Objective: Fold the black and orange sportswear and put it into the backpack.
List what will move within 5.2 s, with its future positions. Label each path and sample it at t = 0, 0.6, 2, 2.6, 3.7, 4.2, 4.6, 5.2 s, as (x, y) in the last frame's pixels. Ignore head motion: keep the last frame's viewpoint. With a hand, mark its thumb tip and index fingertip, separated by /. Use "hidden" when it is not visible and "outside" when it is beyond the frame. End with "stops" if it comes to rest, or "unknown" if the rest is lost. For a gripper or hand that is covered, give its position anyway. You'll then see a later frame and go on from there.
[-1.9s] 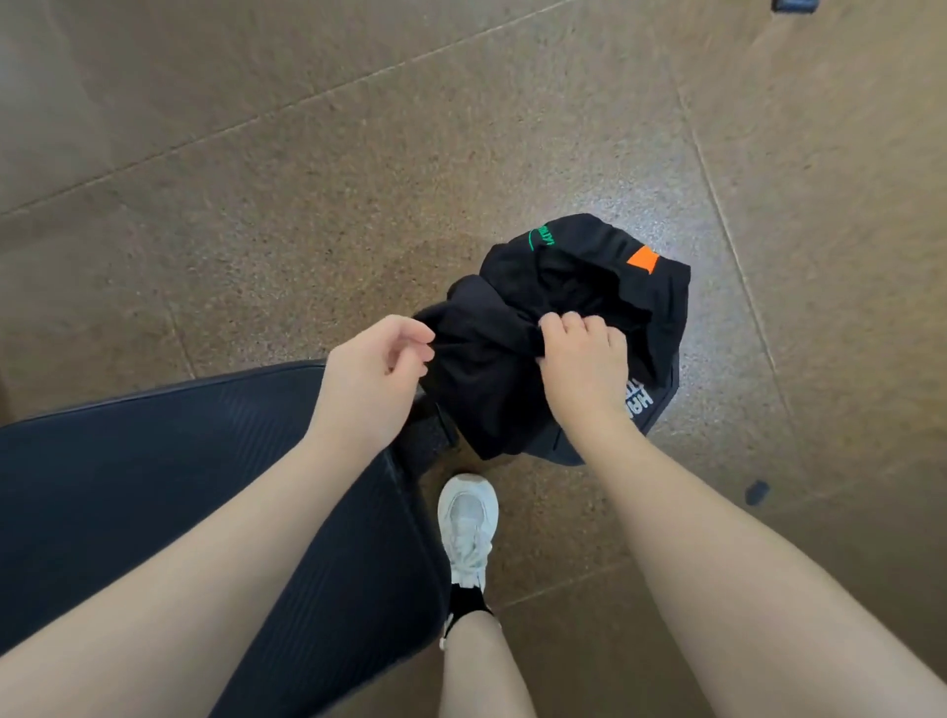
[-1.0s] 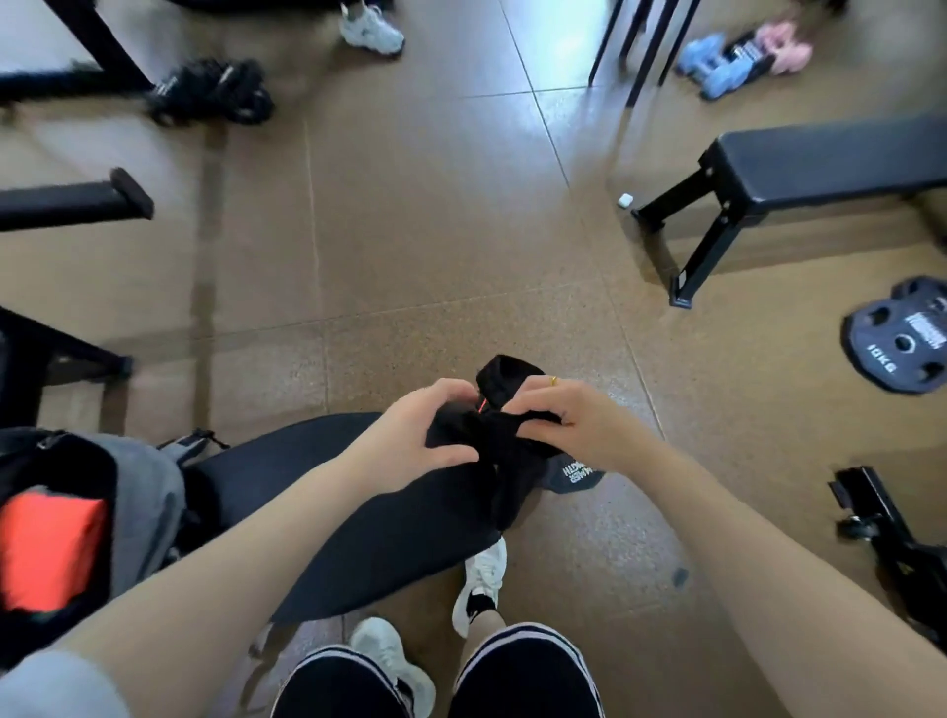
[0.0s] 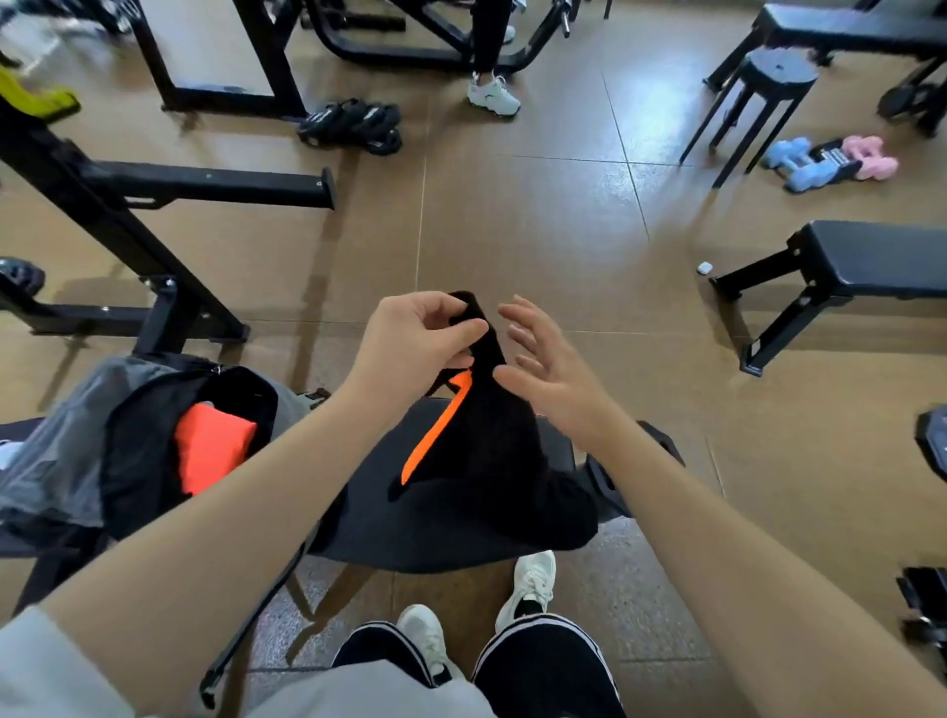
black and orange sports shirt: (496, 437) (480, 449) (567, 483) (711, 488) (711, 571) (487, 463) (471, 460) (438, 473)
left hand: (482, 320)/(482, 316) (450, 331)/(442, 338) (543, 394)/(554, 363) (687, 406)/(680, 409) (595, 539)/(607, 531) (412, 382)/(411, 372) (438, 388)/(414, 359) (391, 450)/(366, 430)
right hand: (491, 368)/(489, 319) (520, 346)/(508, 346) (608, 420)/(601, 425) (771, 415)/(791, 420) (772, 520)/(812, 531) (557, 400)/(564, 406) (540, 387)/(542, 379) (418, 414)/(409, 400)

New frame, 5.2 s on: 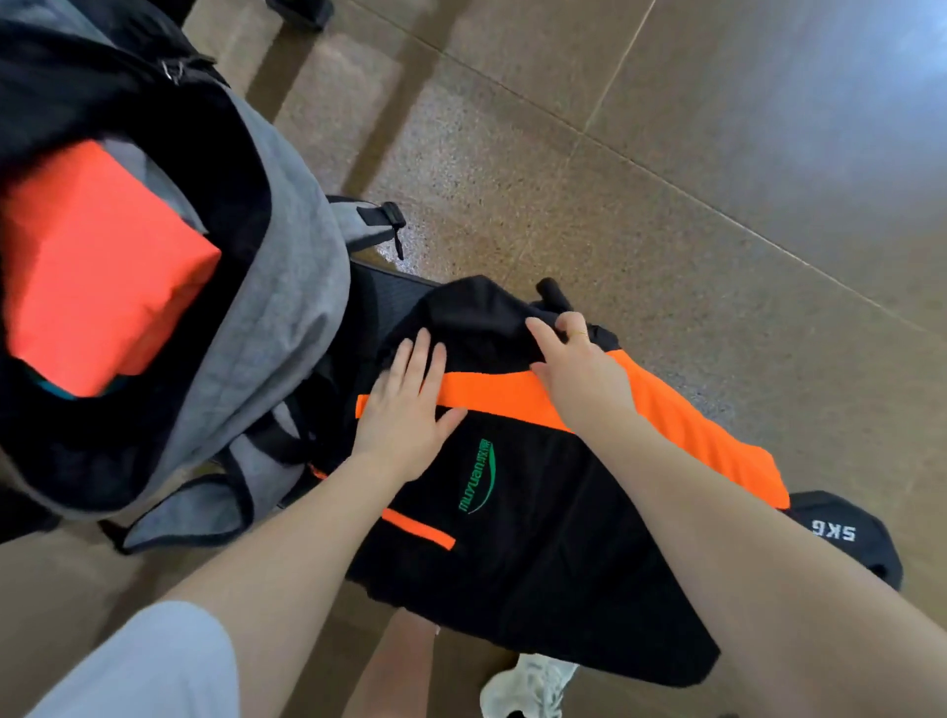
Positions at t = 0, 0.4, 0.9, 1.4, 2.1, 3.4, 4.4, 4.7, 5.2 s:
black and orange sports shirt: (525, 496) (529, 475) (514, 465) (539, 487) (646, 549) (489, 455) (519, 491) (530, 497) (479, 487)
left hand: (462, 402)/(435, 337) (474, 337)/(457, 268) (587, 554)/(588, 485) (691, 554)/(683, 496) (652, 498)/(634, 436) (449, 396)/(429, 298) (413, 397)/(445, 342) (432, 378)/(440, 348) (417, 311)/(409, 317)
right hand: (540, 358)/(535, 319) (587, 301)/(590, 304) (758, 553)/(756, 521) (757, 463)/(764, 432) (771, 466)/(746, 443) (479, 293)/(438, 270) (542, 408)/(541, 418) (601, 415)/(611, 400) (488, 479)/(507, 411)

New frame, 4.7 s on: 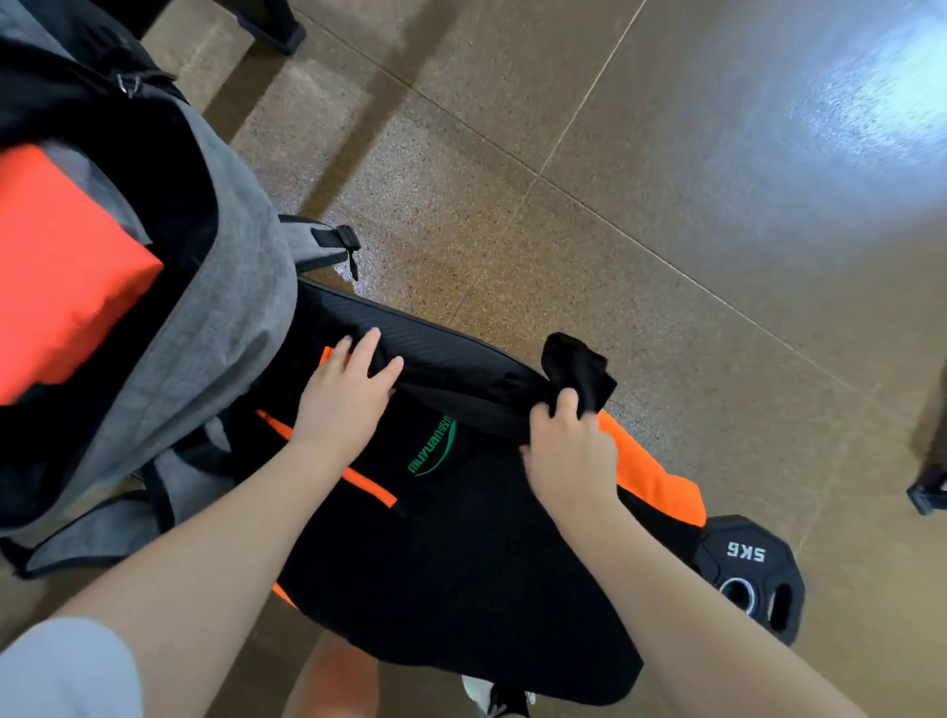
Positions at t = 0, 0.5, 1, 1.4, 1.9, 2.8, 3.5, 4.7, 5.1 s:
black and orange sports shirt: (466, 518) (416, 507) (475, 478) (456, 506) (459, 523) (461, 494) (504, 554) (449, 481) (444, 504)
left hand: (377, 397)/(387, 369) (364, 332)/(357, 337) (371, 357)/(380, 345) (377, 383)/(381, 381) (385, 437)/(362, 402) (571, 507)/(567, 427) (566, 463)/(554, 455) (381, 371)/(365, 367) (348, 443)/(326, 393)
right hand: (536, 439)/(546, 426) (426, 500)/(448, 433) (395, 517)/(394, 447) (520, 514)/(509, 456) (574, 502)/(561, 495) (732, 572)/(721, 564) (686, 554)/(687, 540) (474, 575)/(453, 536) (447, 585)/(441, 524)

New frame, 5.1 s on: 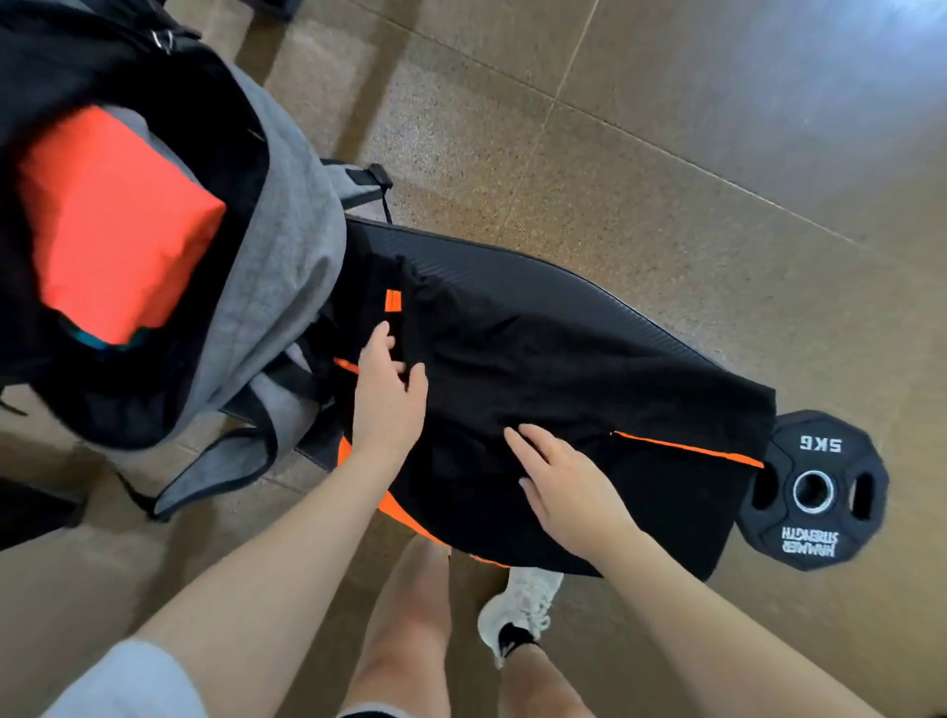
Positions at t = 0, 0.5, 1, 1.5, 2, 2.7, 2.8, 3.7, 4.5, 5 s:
black and orange sports shirt: (511, 412) (485, 431) (519, 461) (529, 525) (521, 452) (520, 435) (513, 436) (525, 430) (539, 430) (557, 445)
left hand: (412, 364)/(385, 321) (365, 501)/(333, 474) (420, 588)/(410, 546) (419, 607)/(434, 607) (407, 449)/(402, 449) (435, 410)/(421, 410) (419, 416)/(412, 411) (514, 478)/(505, 411) (583, 559)/(625, 536) (666, 566)/(619, 555)
right hand: (523, 485)/(510, 432) (484, 479)/(489, 417) (502, 588)/(490, 556) outside/(464, 599) (535, 408)/(524, 399) (515, 474)/(521, 449) (527, 455)/(524, 453) (548, 562)/(568, 541) (632, 568)/(645, 588) (640, 572)/(647, 571)

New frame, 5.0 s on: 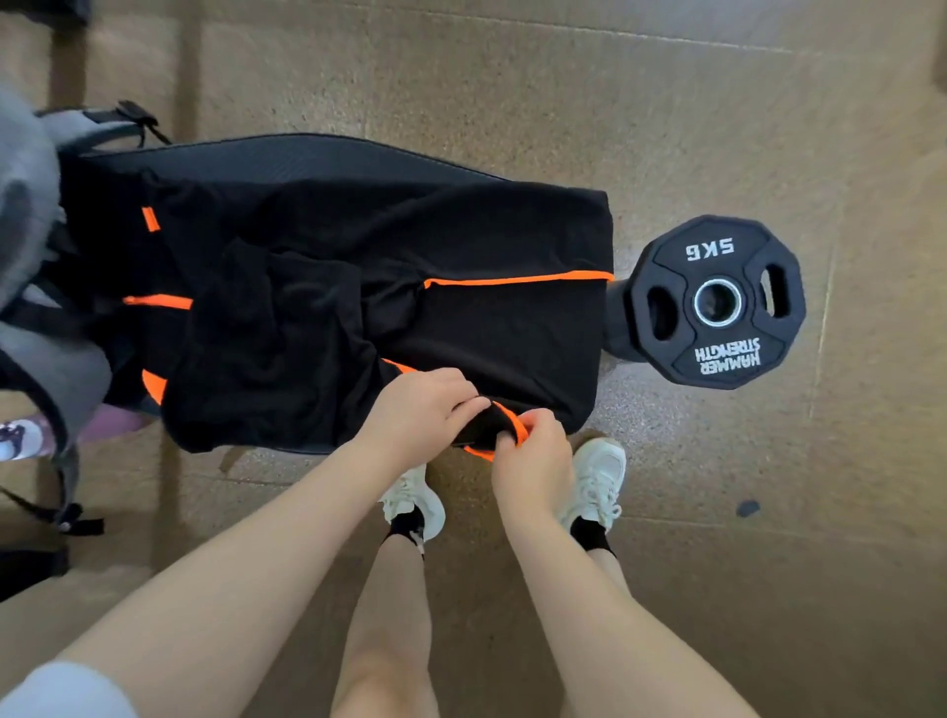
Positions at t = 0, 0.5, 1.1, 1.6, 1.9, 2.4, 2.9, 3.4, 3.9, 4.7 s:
black and orange sports shirt: (355, 311) (359, 310) (358, 310) (359, 313) (391, 309) (387, 308) (354, 308) (292, 324) (270, 326) (345, 295)
left hand: (487, 393)/(466, 408) (474, 352)/(455, 380) (484, 363)/(466, 386) (497, 375)/(503, 344) (546, 345)/(535, 343) (530, 356)/(526, 319) (222, 399)/(200, 374) (142, 383)/(141, 386) (163, 314)/(180, 323) (346, 338)/(275, 314)
right hand: (506, 423)/(516, 421) (556, 403)/(571, 414) (601, 413)/(578, 406) (621, 374)/(612, 353) (602, 346)/(594, 308) (638, 354)/(632, 340) (371, 335)/(361, 313) (295, 263)/(318, 252) (143, 202)/(179, 157) (419, 293)/(423, 254)

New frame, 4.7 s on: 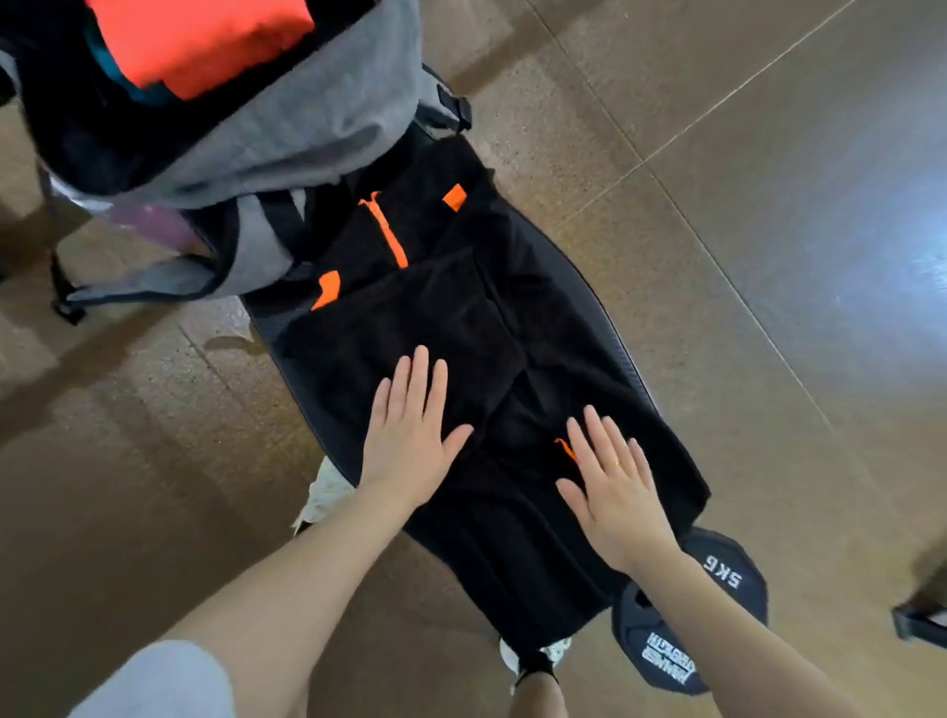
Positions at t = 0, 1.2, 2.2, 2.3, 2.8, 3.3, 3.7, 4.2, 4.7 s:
black and orange sports shirt: (496, 400) (537, 460) (576, 560) (560, 521) (489, 439) (500, 434) (504, 434) (508, 435) (491, 403)
left hand: (462, 424)/(433, 360) (573, 689)/(566, 671) outside/(570, 698) (567, 689)/(533, 651) (489, 555)/(445, 518) (487, 537)/(467, 495) (412, 455)/(421, 471) (454, 488)/(450, 471) (372, 371)/(340, 346)
right hand: (561, 472)/(571, 423) (701, 596)/(691, 577) (759, 628)/(745, 576) (717, 573)/(709, 522) (608, 468)/(613, 445) (638, 461)/(646, 436) (604, 354)/(590, 365) (620, 348)/(598, 337) (514, 263)/(530, 255)

